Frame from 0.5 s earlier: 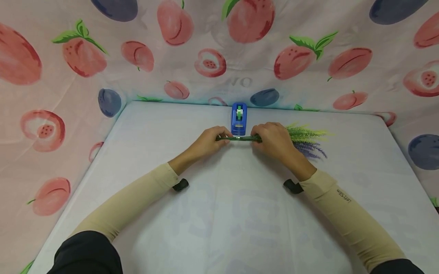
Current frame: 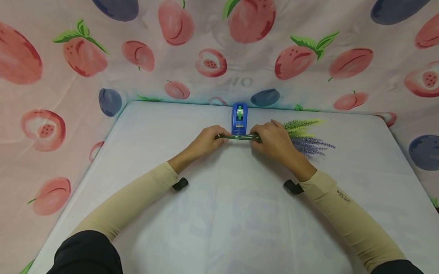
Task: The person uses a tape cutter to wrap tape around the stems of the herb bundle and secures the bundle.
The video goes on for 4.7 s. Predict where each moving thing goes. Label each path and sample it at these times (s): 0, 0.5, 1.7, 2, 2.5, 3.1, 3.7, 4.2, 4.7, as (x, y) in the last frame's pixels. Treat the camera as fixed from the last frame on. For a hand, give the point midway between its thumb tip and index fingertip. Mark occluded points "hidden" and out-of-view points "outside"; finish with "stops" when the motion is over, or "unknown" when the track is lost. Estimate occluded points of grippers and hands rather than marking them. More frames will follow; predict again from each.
left hand: (231, 139) (230, 136) (228, 136) (228, 135) (226, 134) (228, 131) (228, 131) (230, 131) (232, 129)
right hand: (253, 138) (252, 139) (253, 135) (253, 137) (253, 135) (252, 133) (251, 132) (248, 130) (247, 131)

